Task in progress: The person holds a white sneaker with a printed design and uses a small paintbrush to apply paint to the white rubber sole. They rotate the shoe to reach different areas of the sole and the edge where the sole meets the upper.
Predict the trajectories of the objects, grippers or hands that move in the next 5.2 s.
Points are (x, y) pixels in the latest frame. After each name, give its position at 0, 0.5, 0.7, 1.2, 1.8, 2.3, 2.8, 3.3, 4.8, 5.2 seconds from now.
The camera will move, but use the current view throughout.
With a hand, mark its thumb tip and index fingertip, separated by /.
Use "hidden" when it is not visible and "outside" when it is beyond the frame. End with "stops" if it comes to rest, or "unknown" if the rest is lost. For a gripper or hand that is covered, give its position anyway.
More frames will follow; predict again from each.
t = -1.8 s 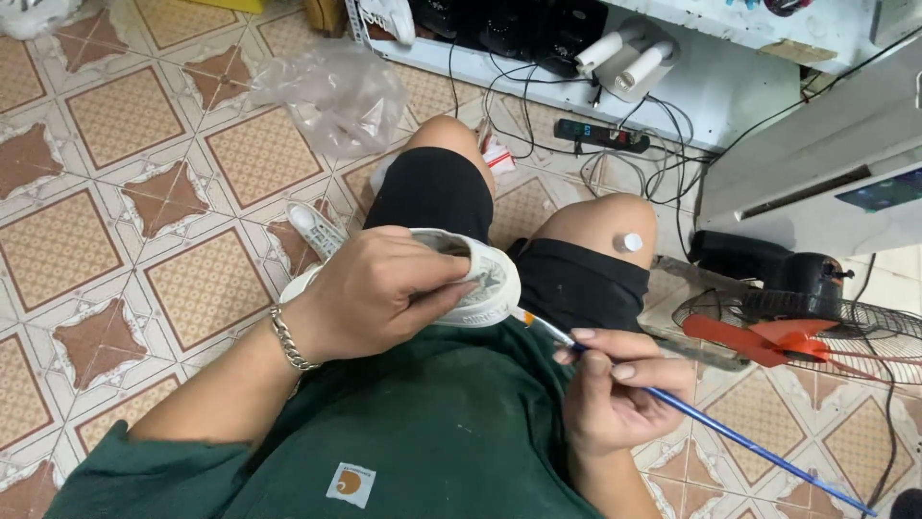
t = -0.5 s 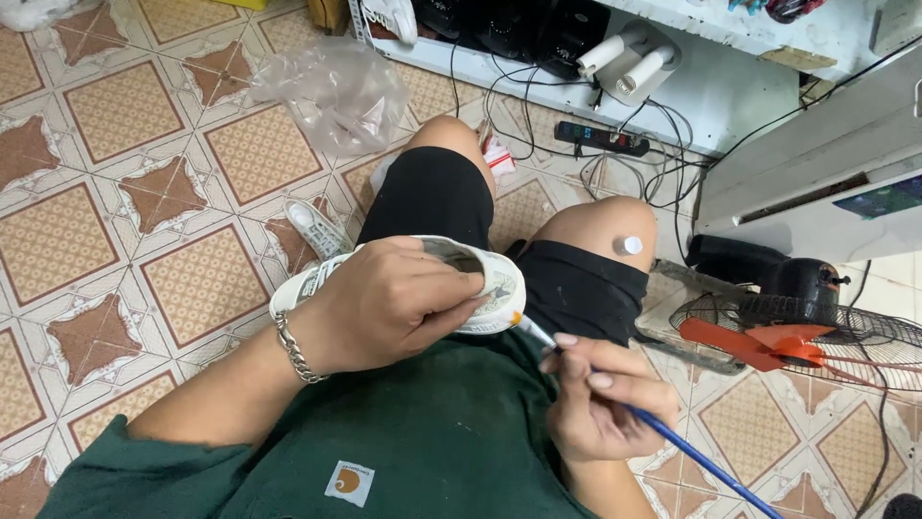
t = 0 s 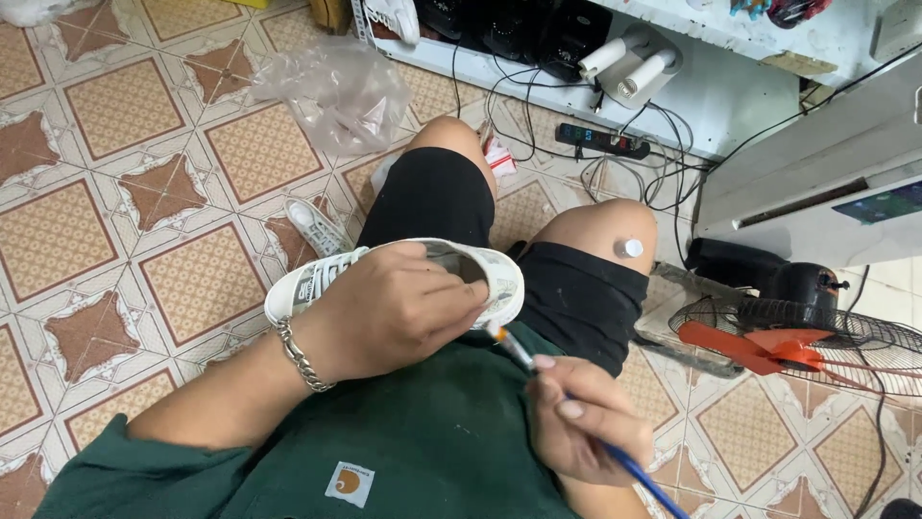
white printed sneaker: (401, 281) (399, 282) (398, 282) (399, 284) (394, 285) (395, 291) (394, 295) (394, 297) (412, 303) (413, 315)
blue-handled paintbrush: (598, 435) (598, 434) (593, 436) (594, 437) (661, 420) (703, 417) (708, 403) (713, 408) (705, 414) (685, 420)
left hand: (484, 304)/(474, 300) (487, 303)/(471, 307) (487, 302)/(468, 307) (487, 303)/(467, 309) (481, 305)/(452, 316) (478, 311)/(459, 317) (478, 318)/(466, 319) (477, 321)/(464, 324) (467, 313)/(452, 316) (468, 305)/(420, 319)
right hand: (540, 390)/(572, 413) (536, 382)/(569, 408) (534, 389)/(565, 415) (535, 384)/(564, 411) (587, 355)/(617, 390) (585, 347)/(619, 380) (600, 333)/(633, 367) (594, 340)/(629, 373) (609, 343)/(637, 374) (613, 352)/(643, 389)

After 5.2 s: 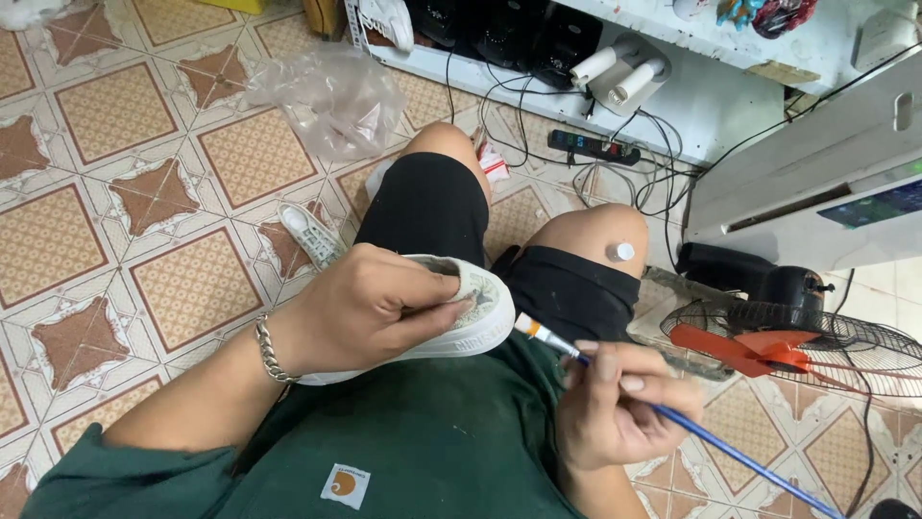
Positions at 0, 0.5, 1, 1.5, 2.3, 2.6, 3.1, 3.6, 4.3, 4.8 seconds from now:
blue-handled paintbrush: (677, 418) (640, 423) (646, 418) (658, 418) (628, 414) (619, 416) (629, 420) (635, 412) (691, 412) (668, 418)
left hand: (465, 307)/(418, 321) (463, 292)/(398, 307) (456, 291)/(399, 311) (458, 287)/(400, 304) (456, 288)/(402, 308) (455, 283)/(399, 305) (452, 282)/(395, 306) (447, 287)/(386, 311) (450, 310)/(431, 320) (448, 309)/(418, 319)
right hand: (607, 353)/(636, 388) (565, 357)/(593, 387) (577, 361)/(609, 389) (568, 351)/(595, 376) (561, 363)/(590, 383) (553, 363)/(582, 385) (556, 357)/(582, 389) (552, 350)/(583, 374) (568, 345)/(599, 371) (571, 344)/(603, 374)

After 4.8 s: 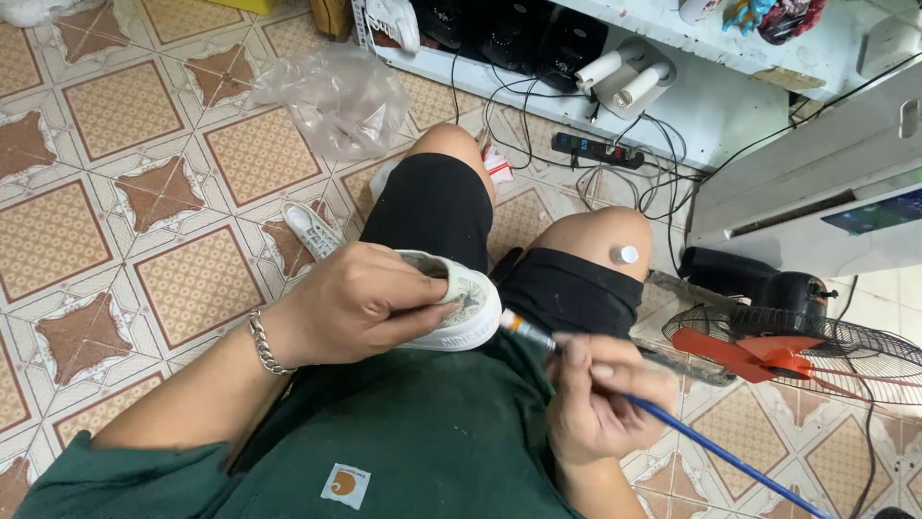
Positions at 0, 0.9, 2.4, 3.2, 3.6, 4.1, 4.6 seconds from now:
white printed sneaker: (415, 306) (419, 310) (387, 327) (378, 241) (390, 272) (396, 275) (385, 272)
blue-handled paintbrush: (671, 421) (693, 384) (608, 404) (689, 376) (606, 409) (523, 426) (557, 414)
left hand: (453, 309)/(423, 319) (456, 314)/(425, 326) (452, 269)/(386, 284) (355, 189)/(389, 217) (419, 252)/(346, 278) (430, 256)/(359, 281) (429, 257)/(358, 282)
right hand: (575, 346)/(606, 377) (574, 321)/(606, 349) (536, 328)/(555, 346) (625, 329)/(646, 348) (548, 369)/(578, 388) (520, 433)/(493, 413) (504, 377)/(523, 392)

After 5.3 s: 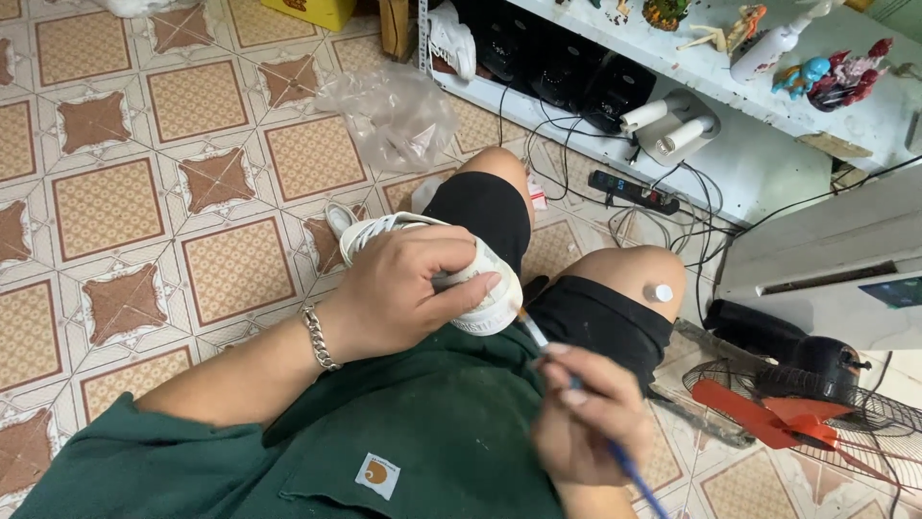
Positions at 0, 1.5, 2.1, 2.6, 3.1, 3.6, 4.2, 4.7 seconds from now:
white printed sneaker: (439, 271) (458, 280) (413, 229) (514, 249) (491, 245) (502, 257) (534, 287) (537, 289)
blue-handled paintbrush: (598, 420) (605, 430) (826, 415) (780, 357) (774, 346) (812, 385) (702, 468) (683, 467)
left hand: (494, 274)/(433, 290) (484, 267)/(417, 279) (404, 203)/(411, 203) (487, 234)/(489, 248) (479, 237)/(474, 252) (495, 242)/(498, 252) (545, 291)/(482, 315) (553, 298)/(480, 317)
right hand: (550, 388)/(568, 398) (551, 389)/(573, 407) (757, 331)/(760, 354) (710, 301)/(717, 317) (706, 292)/(712, 308) (755, 313)/(756, 332) (660, 428)/(691, 452) (640, 438)/(675, 464)

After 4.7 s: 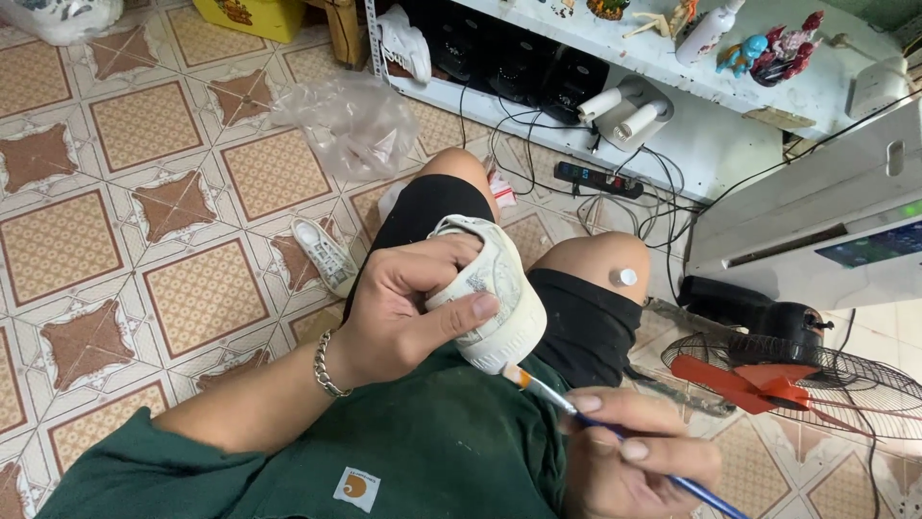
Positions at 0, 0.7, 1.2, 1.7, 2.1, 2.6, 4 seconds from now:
white printed sneaker: (483, 293) (478, 294) (478, 291) (472, 282) (467, 285) (465, 281) (447, 277)
blue-handled paintbrush: (641, 454) (634, 448) (658, 441) (646, 436) (621, 444) (631, 438) (586, 427)
left hand: (498, 300)/(429, 326) (492, 303)/(426, 326) (492, 313)/(420, 331) (493, 310)/(412, 320) (492, 313)/(424, 330) (494, 312)/(427, 329) (487, 292)/(408, 311)
right hand: (598, 430)/(634, 452) (596, 442)/(631, 455) (608, 411)/(637, 425) (616, 404)/(650, 434) (595, 420)/(631, 452) (590, 405)/(628, 431) (557, 407)/(589, 424)

